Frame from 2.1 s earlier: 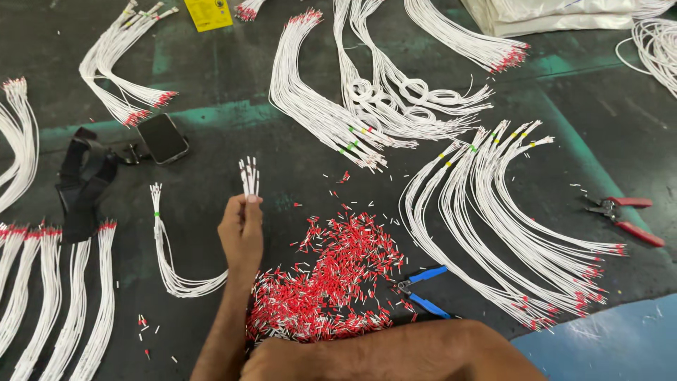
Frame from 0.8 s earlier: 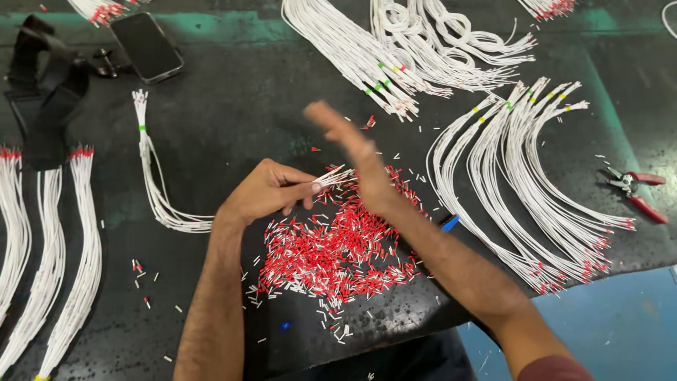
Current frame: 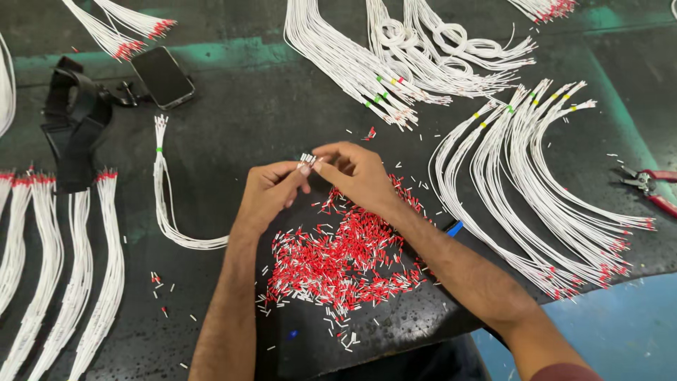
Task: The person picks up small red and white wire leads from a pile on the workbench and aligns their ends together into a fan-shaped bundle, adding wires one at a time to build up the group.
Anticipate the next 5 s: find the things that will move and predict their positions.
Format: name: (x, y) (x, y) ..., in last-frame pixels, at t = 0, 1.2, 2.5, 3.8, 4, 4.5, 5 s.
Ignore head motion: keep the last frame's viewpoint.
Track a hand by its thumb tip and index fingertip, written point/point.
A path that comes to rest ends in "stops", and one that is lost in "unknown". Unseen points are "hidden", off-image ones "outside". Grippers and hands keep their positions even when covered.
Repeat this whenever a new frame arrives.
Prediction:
left hand: (306, 169)/(315, 168) (280, 148)/(290, 148) (311, 179)/(321, 179) (298, 165)/(301, 170) (304, 176)/(304, 179) (313, 184)/(313, 183) (299, 168)/(300, 169)
right hand: (320, 165)/(317, 151) (361, 133)/(364, 131) (322, 179)/(318, 168) (339, 168)/(338, 151) (328, 181)/(325, 164) (326, 185)/(331, 177) (375, 135)/(377, 131)

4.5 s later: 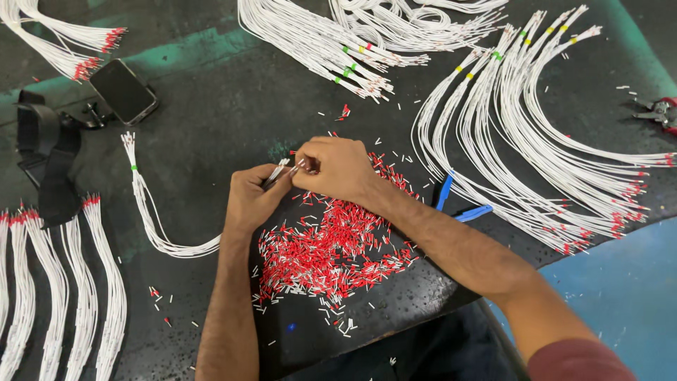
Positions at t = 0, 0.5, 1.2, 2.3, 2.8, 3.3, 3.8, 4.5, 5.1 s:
left hand: (289, 174)/(290, 172) (270, 160)/(273, 161) (290, 176)/(287, 178) (295, 178)/(294, 178) (298, 172)/(301, 174) (277, 164)/(280, 175) (293, 174)/(296, 168) (298, 169)/(303, 177) (297, 168)/(301, 173)
right hand: (299, 174)/(305, 164) (336, 114)/(338, 108) (303, 174)/(303, 167) (304, 185)/(290, 164) (310, 160)/(320, 153) (305, 175)/(284, 148) (301, 177)/(305, 166) (334, 126)/(347, 127) (325, 152)/(323, 146)

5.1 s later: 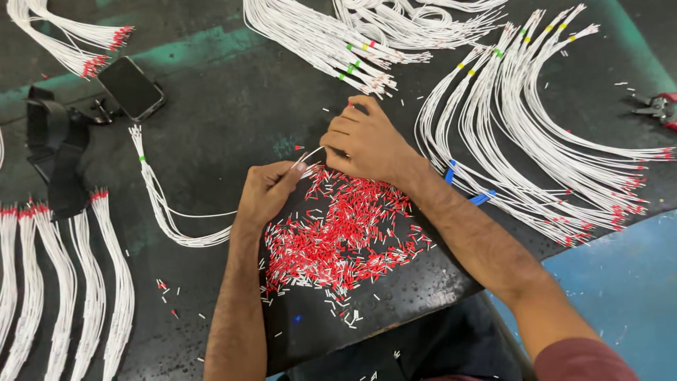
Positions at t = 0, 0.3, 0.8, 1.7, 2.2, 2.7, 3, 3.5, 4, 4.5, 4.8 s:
white wire bundle with green tape: (204, 240) (209, 238) (203, 242) (213, 239) (215, 239) (222, 230) (201, 241) (225, 239) (227, 230) (222, 240) (217, 240)
left hand: (300, 167)/(304, 172) (304, 163)/(310, 169) (267, 147)/(283, 149) (300, 162)/(311, 173) (308, 168)/(314, 178) (323, 167)/(331, 156) (272, 152)/(283, 147) (282, 167)/(266, 121) (303, 161)/(315, 162) (313, 172)/(328, 175) (278, 158)/(294, 146)
right hand: (329, 151)/(327, 144) (335, 142)/(342, 140) (327, 135)/(327, 116) (308, 164)/(297, 140) (320, 167)/(323, 160) (330, 162)/(341, 157) (379, 80)/(384, 87) (292, 165)/(280, 153) (326, 119)/(320, 93) (346, 119)/(300, 107) (323, 163)/(313, 141)

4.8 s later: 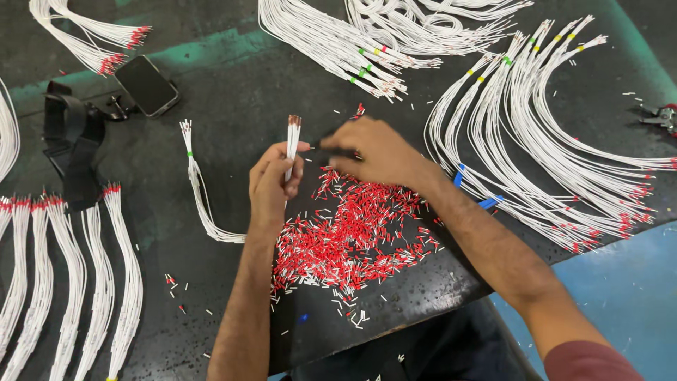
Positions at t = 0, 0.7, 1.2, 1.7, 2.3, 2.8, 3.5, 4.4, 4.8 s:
small red ferrule: hidden hidden hidden (327, 131) (331, 125) (330, 130) (273, 112) (256, 112) (261, 112)
left hand: (289, 158)/(305, 147) (280, 146)/(289, 143) (286, 162)/(284, 150) (297, 170)/(297, 159) (301, 170)/(304, 162) (301, 169)/(305, 161) (291, 163)/(294, 161) (287, 164)/(284, 156) (292, 169)/(289, 160)
right hand: (334, 164)/(324, 143) (329, 175)/(334, 166) (324, 160)/(320, 152) (333, 134)/(330, 127) (343, 123)/(337, 116) (337, 130)/(331, 123) (323, 192)/(314, 175) (329, 197)/(330, 185) (331, 147)/(328, 137)

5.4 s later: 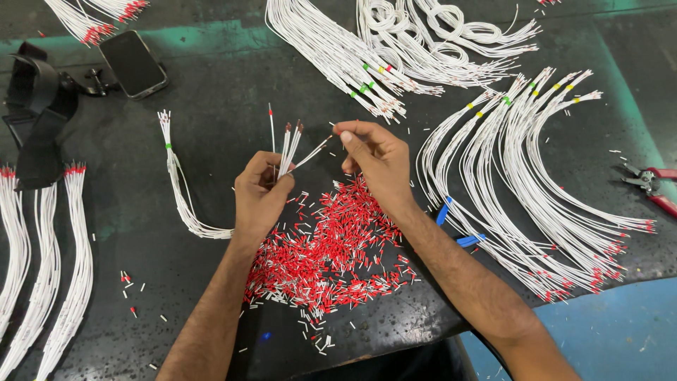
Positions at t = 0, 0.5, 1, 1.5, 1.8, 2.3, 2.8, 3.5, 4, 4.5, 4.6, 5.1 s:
small red ferrule: (335, 130) (335, 136) (337, 134) (340, 133) (341, 134) (336, 140) (321, 127) (300, 111) stops
right hand: (347, 137)/(340, 128) (349, 139)/(342, 128) (348, 140)/(343, 128) (350, 141)/(344, 129) (350, 141)/(345, 129) (347, 142)/(341, 131) (335, 150)/(333, 143) (318, 205)/(312, 197) (324, 203)/(325, 193) (330, 198)/(335, 193) stops

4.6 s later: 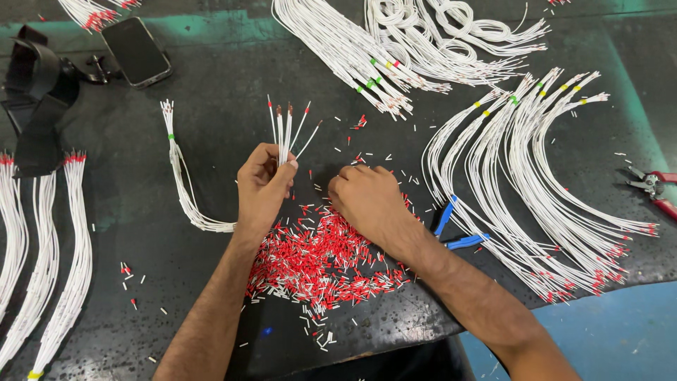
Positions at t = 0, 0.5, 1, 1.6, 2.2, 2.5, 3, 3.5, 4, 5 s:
small red ferrule: (270, 103) (272, 104) (272, 104) (273, 104) (273, 103) (272, 103) (279, 104) (289, 108) (291, 106) (287, 102)
small red ferrule: (307, 110) (308, 110) (310, 111) (311, 111) (310, 111) (309, 111) (316, 114) (327, 121) (328, 120) (323, 113)
left hand: (293, 162)/(292, 160) (294, 162)/(292, 161) (294, 162)/(293, 161) (295, 161)/(293, 162) (295, 162)/(294, 161) (294, 161)/(293, 160) (300, 164)/(295, 164) (305, 168)/(301, 168) (307, 166)/(302, 166) (304, 162)/(300, 163)
right hand: (334, 198)/(339, 193) (336, 196)/(342, 192) (337, 193)/(345, 190) (343, 198)/(352, 192) (347, 198)/(345, 190) (340, 189)/(337, 175) (352, 137)/(347, 129) (354, 136)/(349, 126) (354, 139)/(349, 127) (346, 145)/(340, 139)

